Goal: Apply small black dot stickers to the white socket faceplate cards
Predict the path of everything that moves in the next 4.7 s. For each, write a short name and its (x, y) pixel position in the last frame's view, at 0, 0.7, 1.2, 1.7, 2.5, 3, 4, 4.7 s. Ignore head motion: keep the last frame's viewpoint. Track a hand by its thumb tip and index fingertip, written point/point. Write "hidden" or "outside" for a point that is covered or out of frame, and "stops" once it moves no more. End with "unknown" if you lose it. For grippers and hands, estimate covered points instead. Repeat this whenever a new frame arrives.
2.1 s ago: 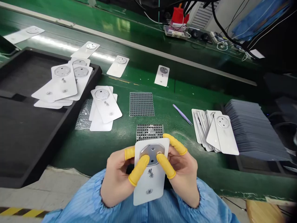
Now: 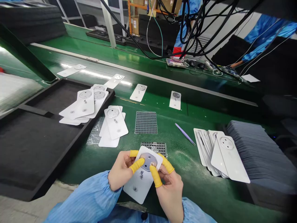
white faceplate card: (142, 175) (137, 158) (128, 151) (107, 172) (120, 165) (122, 165) (118, 166) (125, 186)
white faceplate card: (175, 100) (178, 101) (150, 110) (116, 121) stops
purple tweezers: (185, 134) (185, 134) hidden hidden (134, 156) (130, 157) (174, 128) (181, 134)
left hand: (152, 163)/(151, 160) (138, 139)/(141, 140) (126, 135)/(130, 135) (115, 152)/(120, 146) (110, 167)/(108, 175) (107, 167)/(114, 165) (111, 168)/(114, 157) outside/(65, 178)
right hand: (151, 169)/(153, 159) (174, 103)/(178, 101) unknown

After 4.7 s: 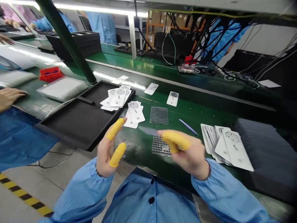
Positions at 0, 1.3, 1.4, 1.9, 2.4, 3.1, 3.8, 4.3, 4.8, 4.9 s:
white faceplate card: (151, 131) (235, 148) (229, 147) stops
white faceplate card: (173, 98) (173, 98) (173, 98) (173, 98) (173, 98) (173, 98) (173, 98) (187, 104) (182, 131) (185, 142)
sheet of black dot stickers: (161, 146) (161, 146) (161, 146) (164, 140) (170, 140) stops
left hand: (127, 143)/(124, 121) (181, 138)/(178, 131) (165, 137)/(164, 132) (161, 143)/(158, 143) (173, 144)/(172, 144) (168, 147)/(171, 147) (168, 119)/(165, 115) (192, 100)/(187, 98) (196, 133)/(193, 126) (195, 142)/(192, 134)
right hand: (166, 138)/(161, 132) (243, 140)/(243, 136) (236, 141)/(236, 137) (172, 146)/(169, 137) (176, 146)/(173, 137) (173, 149)/(171, 138) (178, 145)/(174, 141) (189, 143)/(185, 138) (208, 134)/(208, 127) (204, 131)/(205, 125)

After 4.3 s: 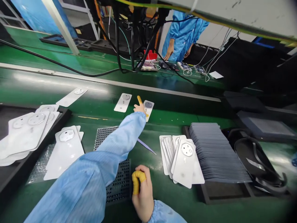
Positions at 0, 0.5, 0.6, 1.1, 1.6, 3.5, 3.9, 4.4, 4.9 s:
white faceplate card: (148, 110) (134, 158) (134, 174) (120, 177) (116, 177) hidden (98, 203) (98, 203) (92, 180)
sheet of black dot stickers: (118, 182) (118, 182) (118, 182) (118, 182) (118, 182) (129, 188) (131, 186) (134, 184) (126, 169)
left hand: (148, 109)/(144, 106) (138, 172)/(140, 156) (134, 192)/(137, 170) (124, 207)/(128, 177) (124, 207)/(125, 171) unknown
right hand: (138, 180)/(132, 175) (152, 170)/(148, 165) (144, 172)/(142, 168) (130, 195)/(124, 183) (123, 202)/(122, 175) (124, 172)/(126, 165) (126, 175)/(120, 165) (124, 180)/(116, 174) (128, 166)/(124, 164)

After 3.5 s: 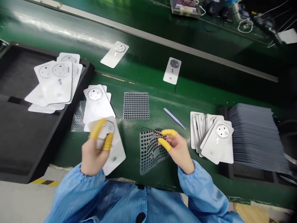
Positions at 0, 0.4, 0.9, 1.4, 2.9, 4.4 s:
white faceplate card: hidden (144, 162) (144, 162) (131, 141) (154, 148) (221, 141)
white faceplate card: (172, 71) (172, 71) (172, 71) (172, 71) (172, 71) (205, 77)
sheet of black dot stickers: (153, 150) (155, 149) (156, 148) (146, 134) stops
right hand: (158, 140)/(159, 134) (165, 144)/(164, 135) (160, 147)/(156, 141) (161, 135)/(158, 133) (154, 165)/(152, 143) (228, 135)/(233, 127)

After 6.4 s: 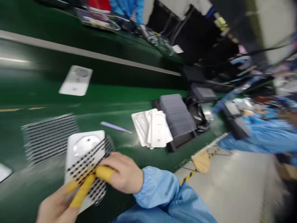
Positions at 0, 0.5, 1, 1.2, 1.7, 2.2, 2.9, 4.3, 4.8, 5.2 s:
white faceplate card: (84, 162) (84, 162) (86, 170) (88, 174) (94, 168) (93, 163) (92, 169) (80, 185) (74, 187) (66, 189)
sheet of black dot stickers: (92, 170) (96, 167) (107, 164) stops
right hand: (103, 173)/(99, 175) (101, 171)/(103, 165) (112, 162)/(106, 160) (105, 167)/(94, 163) (96, 185)/(85, 173) (93, 184)/(84, 167) (97, 179)/(83, 164) (101, 169)/(100, 151) (93, 170)/(90, 158) (98, 151)/(94, 139)

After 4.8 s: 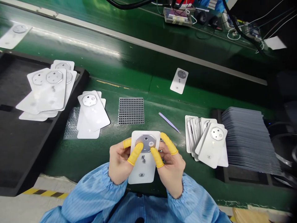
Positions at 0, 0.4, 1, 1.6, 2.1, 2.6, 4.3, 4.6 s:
white faceplate card: (143, 157) (134, 154) (117, 149) (120, 147) (121, 146) (118, 148) (114, 164) (106, 172)
purple tweezers: (169, 122) (169, 122) (136, 136) (126, 139) (127, 140) (153, 117) (156, 116) (156, 116)
left hand: (145, 145)/(145, 142) (135, 140)/(137, 136) (113, 153)/(116, 145) (115, 154)/(118, 146) (115, 155)/(119, 150) (115, 153)/(114, 139) (101, 145)/(112, 154) (110, 152)/(115, 152)
right hand: (153, 151)/(156, 142) (156, 137)/(157, 126) (149, 140)/(136, 132) (133, 144)/(122, 139) (130, 146)/(126, 141) (158, 125)/(151, 118) unknown

